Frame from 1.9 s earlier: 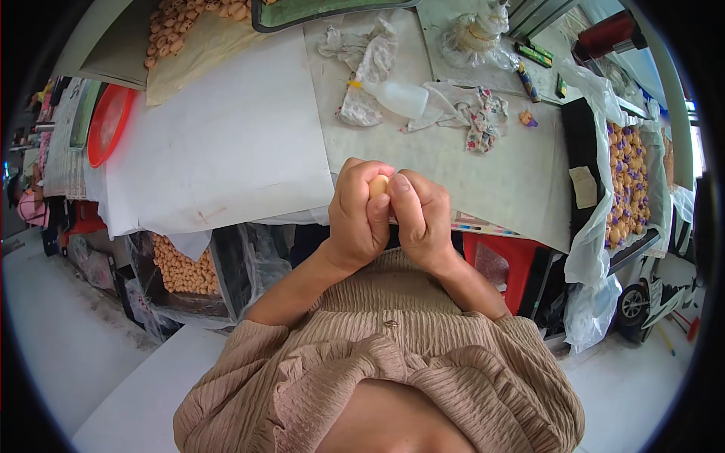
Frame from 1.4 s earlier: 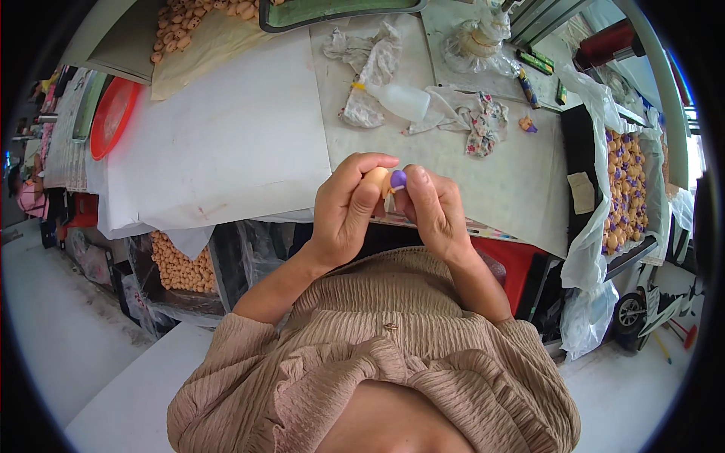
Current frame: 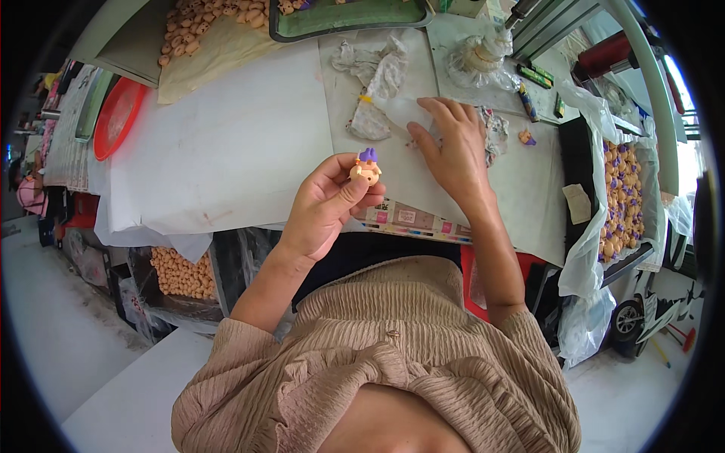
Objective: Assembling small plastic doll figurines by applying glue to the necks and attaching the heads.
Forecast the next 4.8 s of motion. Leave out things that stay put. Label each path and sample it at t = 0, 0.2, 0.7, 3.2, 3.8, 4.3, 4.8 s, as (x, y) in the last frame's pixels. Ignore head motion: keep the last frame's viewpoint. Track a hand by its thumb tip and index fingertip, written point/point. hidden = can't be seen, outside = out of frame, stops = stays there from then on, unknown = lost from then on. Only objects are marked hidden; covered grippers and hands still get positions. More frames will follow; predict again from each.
peach doll figurine with purple outfit: (366, 168) (345, 161) (333, 157) (348, 165) (339, 161) (340, 157) (367, 175)
white glue bottle with yellow nozzle: (402, 113) (397, 116) (435, 150) hidden (439, 143) (398, 133) (400, 140)
left hand: (363, 176)/(370, 163) (339, 170)/(348, 155) (327, 168)/(334, 149) (341, 174)/(349, 155) (331, 170)/(334, 156) (329, 166)/(335, 150) (355, 177)/(364, 166)
right hand: (419, 128)/(429, 102) (400, 132)/(414, 105) (414, 161)/(433, 138) unknown

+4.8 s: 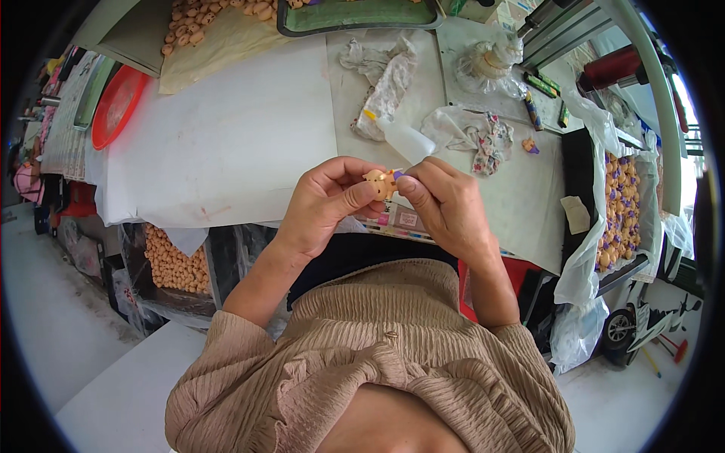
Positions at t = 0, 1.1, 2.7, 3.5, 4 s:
peach doll figurine with purple outfit: (383, 182) (399, 227) (443, 204) (467, 90) (546, 73)
peach doll figurine with purple outfit: hidden hidden (579, 71) (668, 193) hidden
left hand: (372, 184)/(379, 173) (396, 228)/(398, 219) (430, 216)/(438, 190) (467, 97)/(470, 81) (547, 77)/(541, 61)
right hand: (402, 181)/(408, 182) (411, 229)/(421, 232) unknown

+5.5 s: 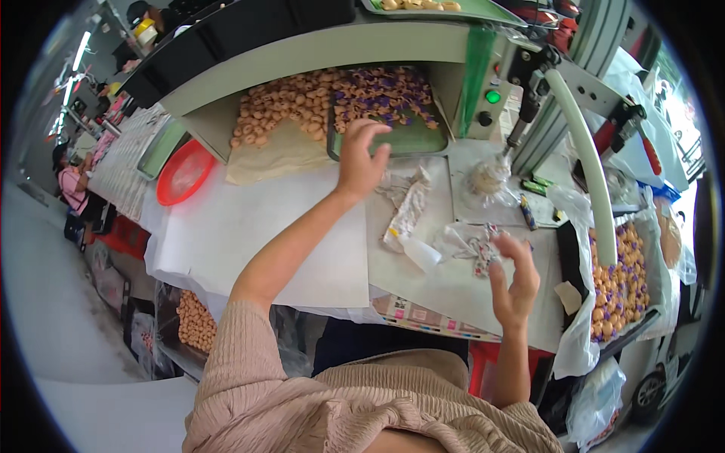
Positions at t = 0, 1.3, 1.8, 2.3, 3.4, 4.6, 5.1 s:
white glue bottle with yellow nozzle: (419, 253) (419, 253) (419, 253) (419, 253) (446, 260) (458, 276) (461, 277)
handful of peach doll heads: hidden hidden hidden (268, 107) (357, 240) (385, 263) (385, 263)
left hand: (386, 148)/(387, 133) (310, 83)/(304, 80) (284, 93)/(281, 87) (262, 96)/(265, 92) (352, 218)/(367, 208) (383, 240)/(400, 238) (385, 241)/(401, 237)
right hand: (500, 261)/(508, 235) (431, 207)/(425, 196) (433, 249)/(427, 243) (435, 273)/(430, 263) (417, 257)/(428, 243) (419, 263)/(439, 249) (426, 262)/(444, 250)

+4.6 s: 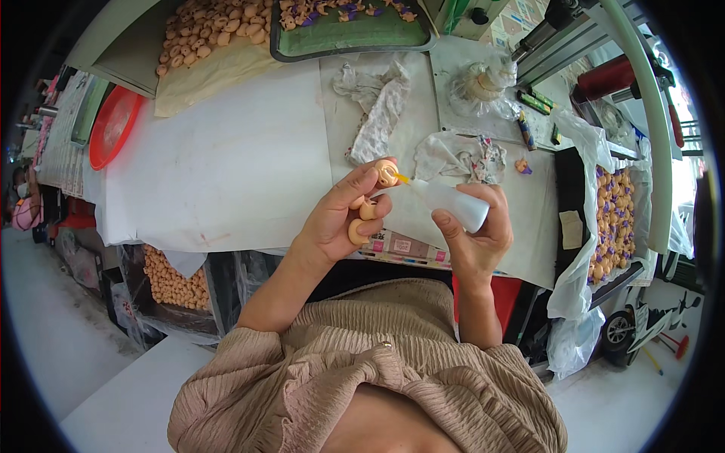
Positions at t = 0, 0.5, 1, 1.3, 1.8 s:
left hand: (367, 169)/(390, 162) (370, 171)/(394, 163) (375, 175)/(397, 163) stops
right hand: (430, 212)/(460, 191) (439, 210)/(467, 192) stops

